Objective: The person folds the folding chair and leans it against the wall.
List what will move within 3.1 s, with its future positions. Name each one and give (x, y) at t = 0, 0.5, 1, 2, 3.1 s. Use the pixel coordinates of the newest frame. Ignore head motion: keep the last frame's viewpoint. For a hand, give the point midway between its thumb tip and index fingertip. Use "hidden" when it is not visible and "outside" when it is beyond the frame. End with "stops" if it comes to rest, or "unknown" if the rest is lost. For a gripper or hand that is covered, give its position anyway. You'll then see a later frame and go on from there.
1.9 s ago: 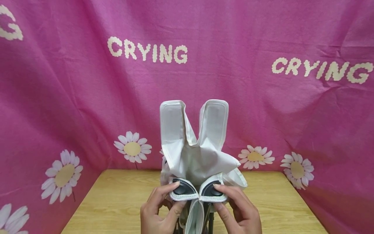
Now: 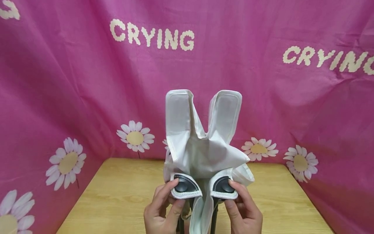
left hand: (182, 187) (181, 187) (176, 189) (170, 200) (178, 219)
right hand: (229, 187) (230, 186) (232, 188) (223, 203) (219, 219)

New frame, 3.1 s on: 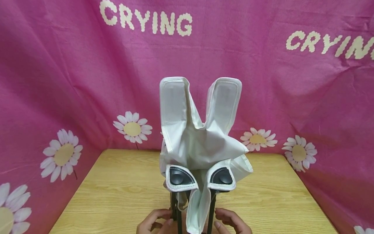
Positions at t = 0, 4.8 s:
left hand: (176, 210) (14, 195)

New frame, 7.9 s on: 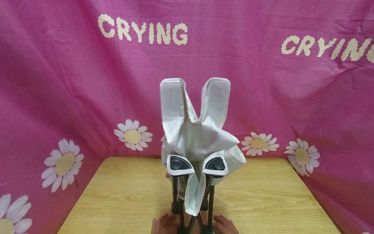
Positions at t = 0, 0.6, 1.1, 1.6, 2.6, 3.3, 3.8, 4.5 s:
white folding chair with black legs: (196, 149) (196, 145) (196, 142) (196, 139) (196, 133) (196, 130) (196, 129) (196, 127)
left hand: (185, 226) (184, 221) (186, 218) (186, 214) (187, 207) (187, 203) (186, 200) (187, 195)
right hand: (210, 226) (209, 223) (208, 217) (207, 212) (207, 206) (207, 202) (207, 200) (206, 195)

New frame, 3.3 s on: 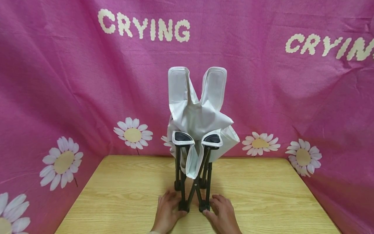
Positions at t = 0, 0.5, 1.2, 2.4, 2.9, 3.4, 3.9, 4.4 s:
white folding chair with black legs: (197, 129) (197, 128) (197, 126) (198, 122) (198, 120) (198, 119) stops
left hand: (187, 202) (187, 199) (187, 195) (187, 188) (188, 186) (188, 184) (188, 182) (189, 180)
right hand: (207, 202) (207, 199) (207, 195) (206, 189) (206, 187) (207, 184) (207, 182) (207, 181)

